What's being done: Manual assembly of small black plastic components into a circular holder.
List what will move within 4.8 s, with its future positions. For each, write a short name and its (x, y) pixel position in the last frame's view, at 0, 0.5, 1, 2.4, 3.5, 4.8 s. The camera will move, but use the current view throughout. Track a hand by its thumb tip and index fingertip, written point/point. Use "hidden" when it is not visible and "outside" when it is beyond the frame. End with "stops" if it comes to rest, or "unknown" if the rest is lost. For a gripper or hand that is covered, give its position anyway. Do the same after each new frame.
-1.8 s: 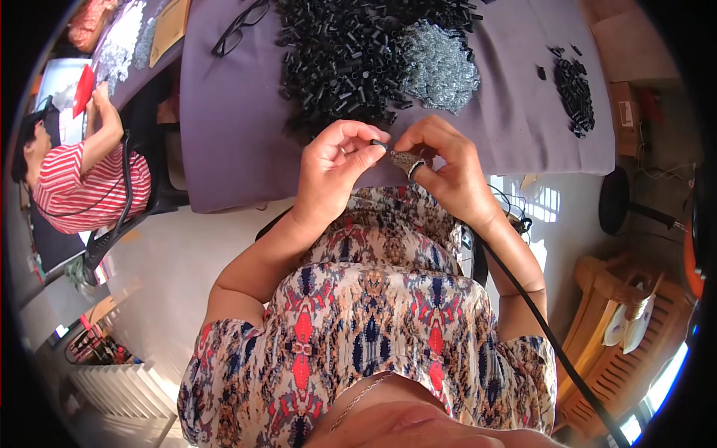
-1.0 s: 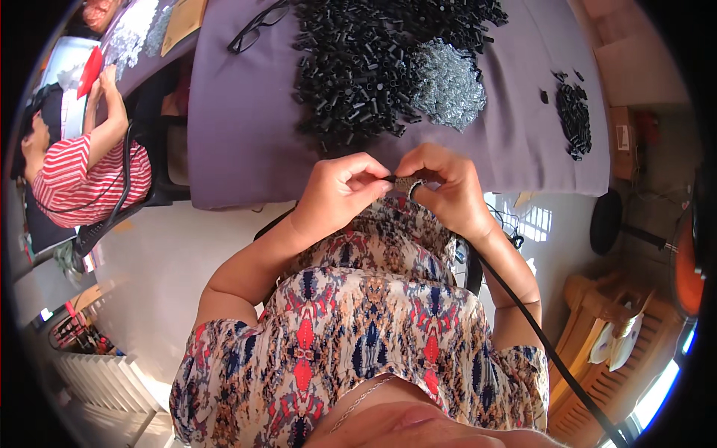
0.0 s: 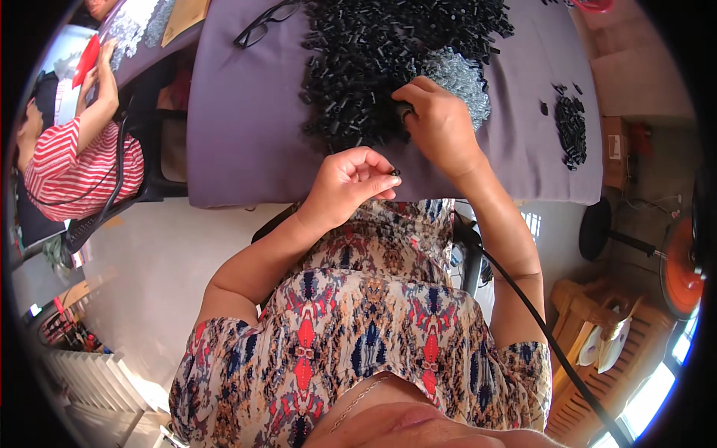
small black plastic piece: (395, 172) (401, 161) (418, 166) (420, 185) (408, 169) (411, 173)
left hand: (394, 179)/(389, 175) (395, 167)/(393, 162) (406, 170)/(403, 163) (403, 187)/(410, 176) (393, 167)/(397, 159) (392, 163)/(402, 153)
right hand: (408, 110)/(398, 95) (430, 149)/(418, 133) (438, 159)/(431, 147) (442, 183)/(426, 169) (426, 169)/(416, 157) (411, 181)/(408, 155)

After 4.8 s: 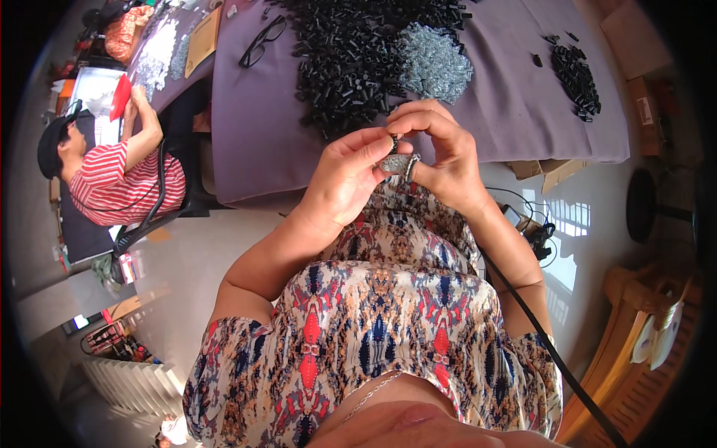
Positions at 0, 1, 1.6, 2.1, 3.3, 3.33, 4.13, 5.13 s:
small black plastic piece: (394, 143) (394, 153) (392, 148) hidden (533, 52) stops
left hand: (383, 141)/(394, 132) (378, 152)/(400, 148) (377, 146)/(397, 146) (381, 141)/(401, 144) (378, 99)/(381, 91) (378, 99)/(380, 91) (389, 150)/(384, 141) (396, 162)/(393, 152)
right hand: (411, 160)/(396, 130) (401, 165)/(380, 132) (399, 165)/(379, 122) (449, 124)/(434, 92) (452, 119)/(442, 111) (452, 119)/(443, 111) (458, 128)/(447, 118) (453, 136)/(437, 116)

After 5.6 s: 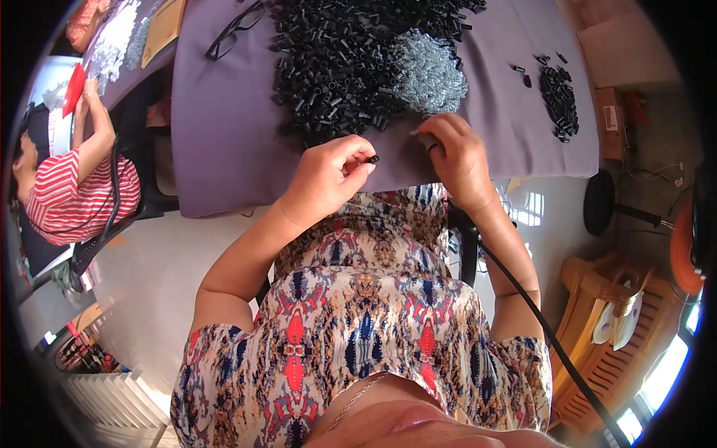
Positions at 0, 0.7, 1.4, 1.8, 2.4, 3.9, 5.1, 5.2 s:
small black plastic piece: (372, 159) (374, 161) (375, 162) (376, 162) (376, 154) (387, 158) (370, 176) (370, 175)
right hand: (437, 144)/(423, 128) (448, 142)/(437, 123) (455, 148)/(443, 130) (452, 131)/(438, 114) (444, 136)/(442, 123) (419, 176)/(416, 151) (378, 123)/(367, 115) (375, 121)/(366, 114)

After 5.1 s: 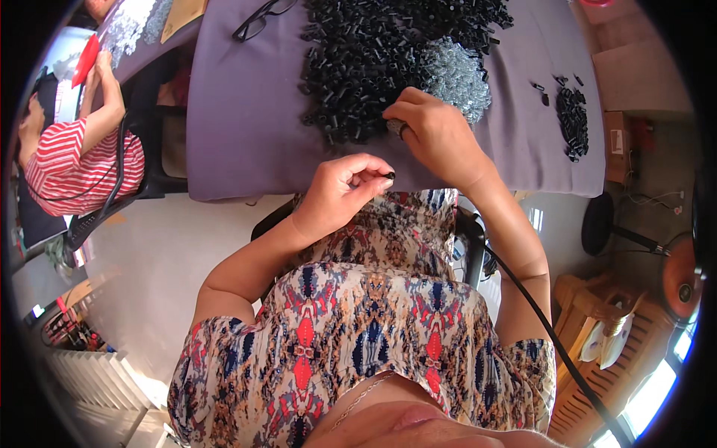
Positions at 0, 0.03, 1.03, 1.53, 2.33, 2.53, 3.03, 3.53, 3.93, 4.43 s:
small black plastic piece: (390, 176) (390, 175) (376, 164) (377, 165) (391, 158) (400, 162) (406, 164) (408, 171) (408, 173) (413, 176)
left hand: (384, 183)/(388, 174) (383, 182)/(388, 174) (370, 170)/(375, 162) (371, 170)/(376, 162) (386, 166)/(391, 155) (394, 169)/(398, 158) (400, 169)/(404, 160) (394, 171)/(404, 166) (396, 171)/(407, 170) (400, 174)/(410, 175)
right hand: (404, 124)/(394, 116) (401, 122)/(392, 115) (430, 139)/(417, 125) (399, 138)/(398, 132) (433, 164)/(415, 144) (439, 171)/(414, 151) (436, 168)/(417, 151) (449, 170)/(421, 157) (447, 171)/(419, 160) (443, 176)/(424, 166)

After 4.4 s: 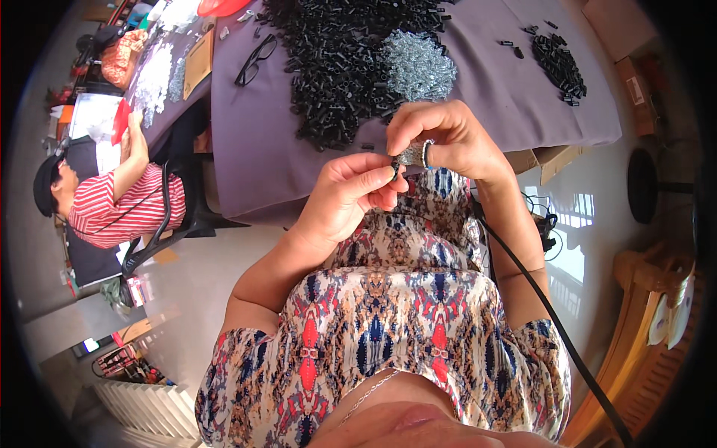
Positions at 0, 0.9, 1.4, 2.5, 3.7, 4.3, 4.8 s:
small black plastic piece: (395, 167) (390, 161) (388, 156) (383, 149) (383, 143) (528, 44) (523, 49)
left hand: (384, 169)/(397, 168) (379, 161)/(393, 159) (377, 156)/(391, 155) (376, 152)/(386, 145) (371, 140)/(389, 135) (383, 144)/(387, 128) (396, 123)/(395, 113)
right hand: (428, 160)/(398, 152) (432, 153)/(399, 147) (423, 155)/(397, 147) (415, 150)/(391, 140) (408, 154)/(377, 130) (539, 80)/(529, 51) (476, 109)/(461, 92)

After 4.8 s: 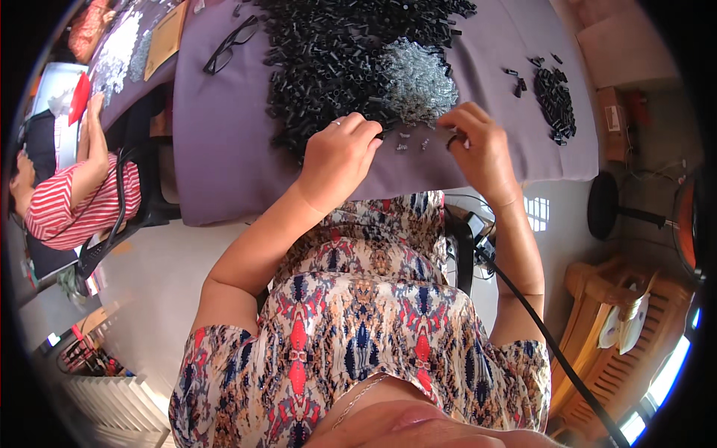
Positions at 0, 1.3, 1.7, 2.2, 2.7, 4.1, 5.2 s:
small black plastic piece: (380, 136) (377, 148) (375, 147) (373, 153) (378, 153) (374, 191) (360, 170)
left hand: (376, 142)/(377, 132) (372, 152)/(375, 140) (369, 155)/(376, 138) (369, 160)/(374, 150) (366, 150)/(371, 144) (371, 197)/(373, 191) (352, 177)/(355, 173)
right hand: (458, 138)/(447, 121) (446, 155)/(439, 142) (446, 151)/(434, 129) (446, 151)/(439, 136) (426, 169)/(415, 150) (404, 198)/(383, 183) (381, 128)/(376, 123)

